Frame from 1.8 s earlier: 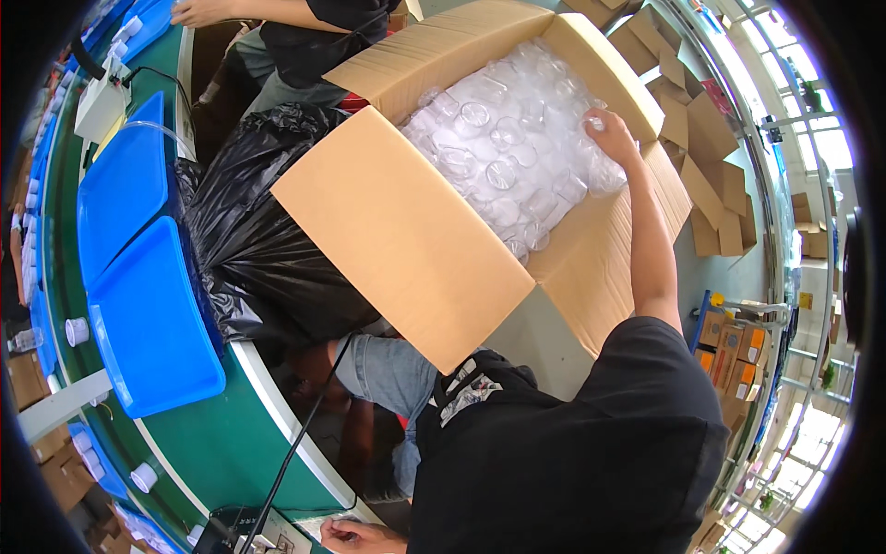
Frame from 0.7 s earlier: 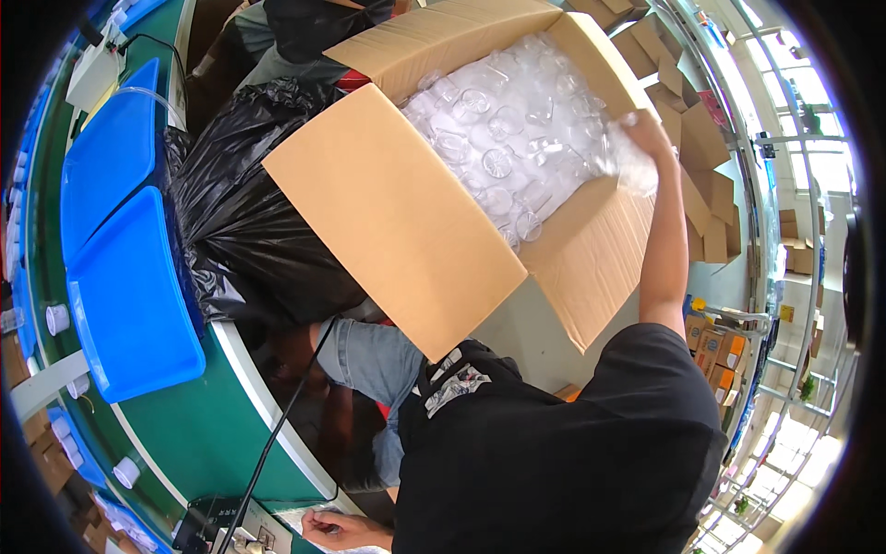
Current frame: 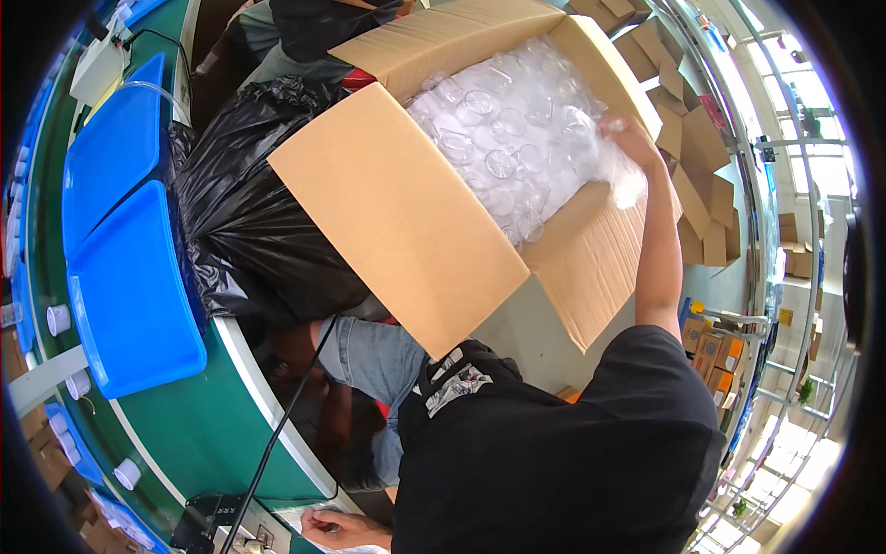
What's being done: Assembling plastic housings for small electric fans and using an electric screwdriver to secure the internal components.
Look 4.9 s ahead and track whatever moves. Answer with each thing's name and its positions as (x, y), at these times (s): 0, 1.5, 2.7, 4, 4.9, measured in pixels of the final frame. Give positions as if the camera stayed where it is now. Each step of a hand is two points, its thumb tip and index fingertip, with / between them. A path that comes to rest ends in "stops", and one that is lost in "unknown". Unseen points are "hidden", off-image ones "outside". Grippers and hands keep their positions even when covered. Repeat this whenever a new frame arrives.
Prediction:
clear plastic bag: (613, 159) (336, 460) hidden hidden hidden
left hand: (312, 512)/(312, 511) (341, 460)/(330, 463) (338, 490)/(332, 485) outside outside
right hand: (606, 131)/(605, 125) (315, 444)/(306, 459) (253, 203)/(261, 192) (323, 541)/(314, 546) outside

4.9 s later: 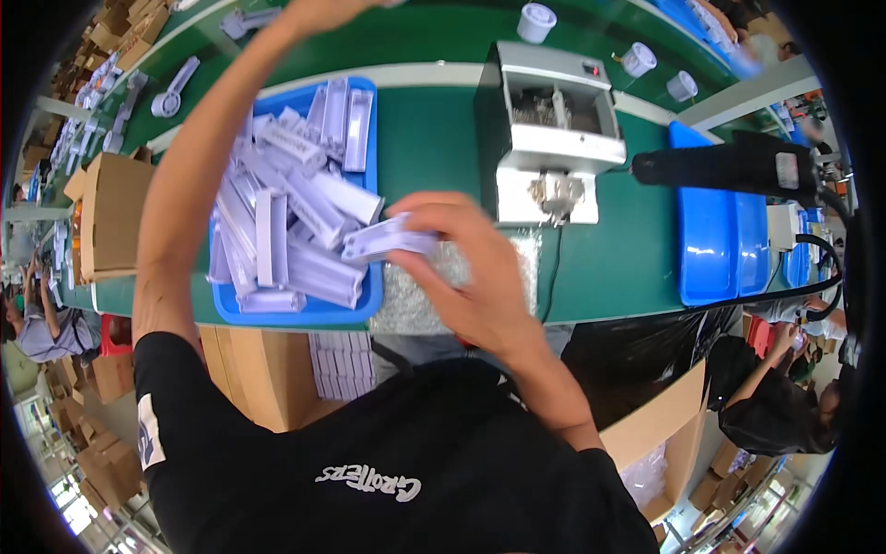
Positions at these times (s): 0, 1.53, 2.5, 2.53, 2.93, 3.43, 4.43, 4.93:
lavender fan handle housing: (389, 241) (525, 312) (599, 350) (584, 355) (540, 375) (586, 316) (574, 331) (537, 336)
round lavender fan head with wire: hidden (465, 424) (453, 398) (452, 399) (461, 359) (486, 286) (490, 299) (493, 298)
left hand: (397, 3)/outside (456, 441)/(491, 403) (449, 424)/(471, 373) (447, 427)/(470, 377) (457, 389)/(472, 345) (499, 326)/(501, 313) (514, 326)/(521, 306) (502, 327)/(511, 282)
right hand: (405, 261)/(419, 229) (534, 324)/(543, 304) (591, 375)/(597, 337) (577, 379)/(582, 342) (551, 389)/(531, 366) (567, 326)/(605, 284) (548, 329)/(589, 280) (532, 323)/(543, 290)

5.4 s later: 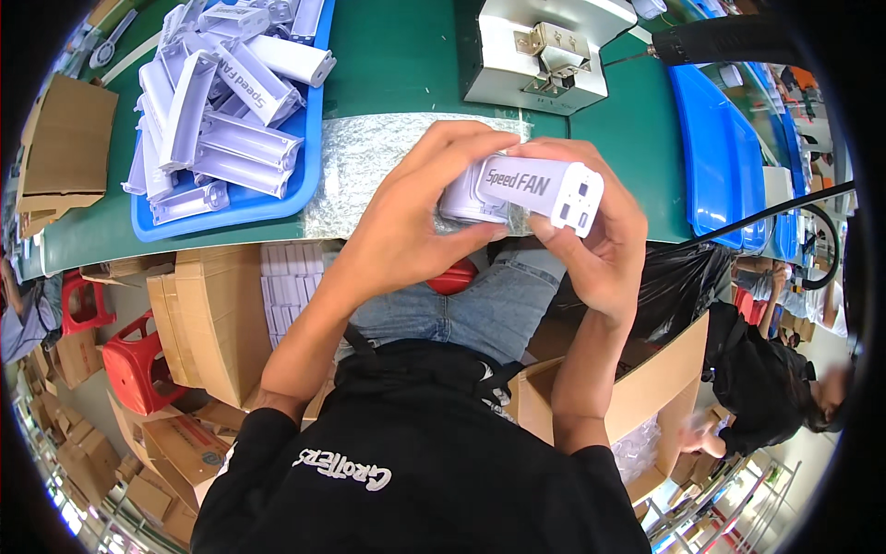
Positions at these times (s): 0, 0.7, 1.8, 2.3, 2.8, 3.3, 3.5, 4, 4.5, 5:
lavender fan handle housing: (540, 188) (552, 157) (420, 175) (403, 110) (408, 119) (488, 136) (492, 134) (473, 122) (494, 118) (509, 131)
round lavender fan head with wire: (471, 195) (481, 196) (475, 194) (464, 215) (480, 167) (472, 173) (480, 171) (475, 164) (480, 163) (481, 172)
black electric screwdriver: (727, 40) (727, 40) (727, 40) (727, 40) (727, 40) hidden (776, 54) (821, 140) (742, 5) hidden
left hand: (493, 226)/(511, 145) (510, 218)/(524, 151) (471, 243)/(474, 143) (400, 206)/(461, 137) (464, 196)/(449, 117) (480, 203)/(477, 127) (481, 202)/(478, 128) (481, 197)/(471, 127) (482, 193)/(480, 118) (489, 203)/(477, 129)
right hand: (530, 220)/(534, 152) (526, 219)/(522, 188) (522, 270)/(499, 243) (533, 237)/(529, 222) (643, 149)/(680, 106) outside/(773, 49) (755, 33)/(776, 65) unknown

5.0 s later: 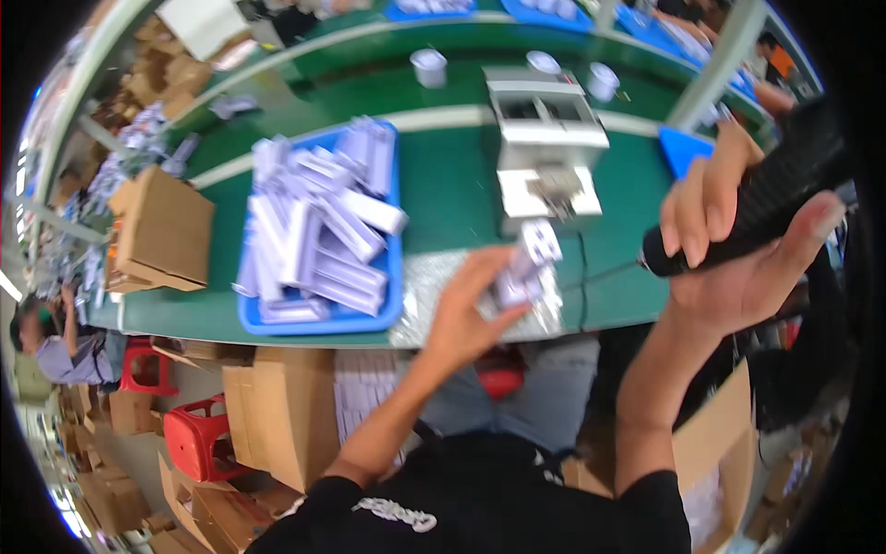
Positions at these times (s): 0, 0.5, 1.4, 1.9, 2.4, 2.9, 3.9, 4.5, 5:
black electric screwdriver: (759, 197) (689, 186) (650, 173) (633, 117) (652, 125) hidden hidden hidden (613, 127)
right hand: (831, 227)/(739, 83) (773, 106)/(666, 56) (715, 74)/(618, 30) (726, 30)/outside (738, 53)/(686, 18) unknown

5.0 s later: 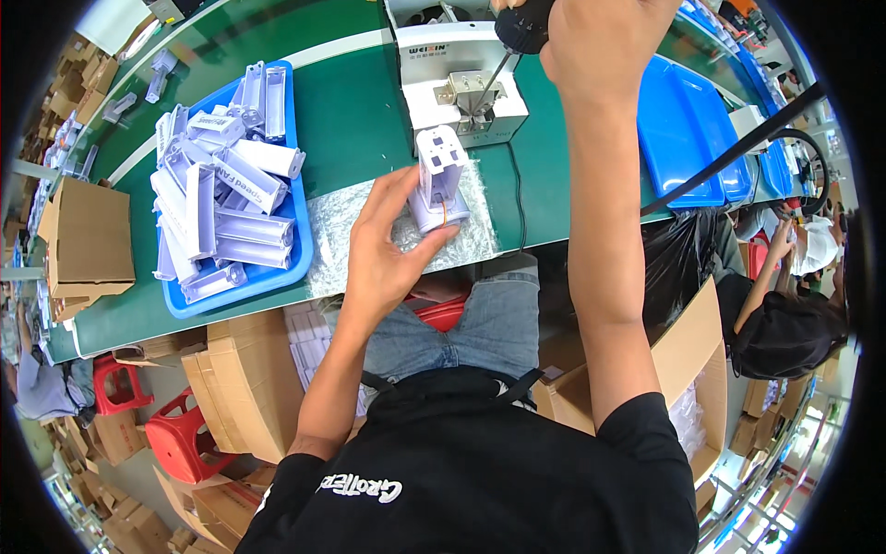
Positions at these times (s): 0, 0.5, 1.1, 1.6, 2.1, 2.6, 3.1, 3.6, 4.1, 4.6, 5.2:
lavender fan handle housing: (440, 165) (450, 161) (449, 159) (447, 158) (378, 77) outside (241, 21) stops
round lavender fan head with wire: (439, 209) (438, 211) (441, 211) (438, 209) (378, 177) (268, 27) (237, 44) stops
black electric screwdriver: (529, 22) (682, 89) (602, 66) (533, 64) (700, 87) (599, 2) stops
round lavender fan head with wire: hidden hidden hidden hidden outside outside outside (275, 28) (418, 223) (413, 219) (422, 298)
lavender fan handle housing: (270, 158) (270, 158) (270, 158) (270, 158) (270, 158) (270, 158) (270, 158) (270, 158) (270, 158) (270, 158) (261, 137)
left hand: (448, 234)/(428, 171) (453, 230)/(431, 162) (456, 230)/(430, 166) (455, 227)/(431, 162) (400, 214)/(377, 118) (270, 27)/(254, 36) outside (258, 60)/(262, 27) (439, 238)/(428, 182) (443, 249)/(451, 221) (438, 334)/(453, 316)

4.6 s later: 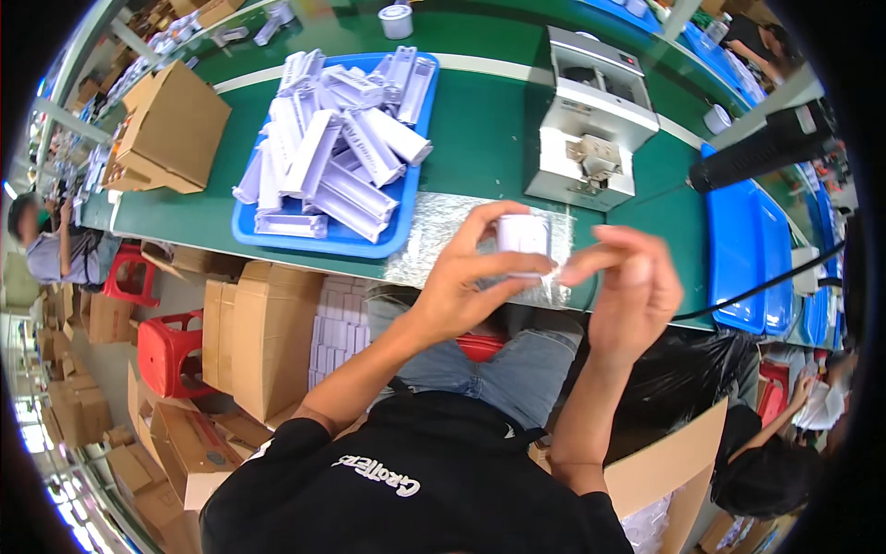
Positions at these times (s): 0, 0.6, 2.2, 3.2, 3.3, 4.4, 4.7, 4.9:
round lavender fan head with wire: (523, 245) (494, 318) (504, 388) (566, 239) (570, 242) (573, 251) stops
lavender fan handle housing: (397, 136) (398, 113) (475, 217) (705, 277) (704, 280) (629, 250) (616, 247) (612, 254)
left hand: (525, 283)/(544, 260) (489, 356)/(511, 345) (472, 418)/(497, 425) (572, 278)/(585, 261) (573, 276)/(585, 261) (574, 282)/(581, 247) (567, 287)/(577, 223) (564, 286)/(579, 221)
right hand: (591, 251)/(582, 241) (408, 127)/(425, 108) (463, 233)/(455, 196) (697, 290)/(727, 247) (695, 297)/(727, 250) (616, 267)/(646, 220) (601, 267)/(622, 219) (599, 274)/(618, 224)

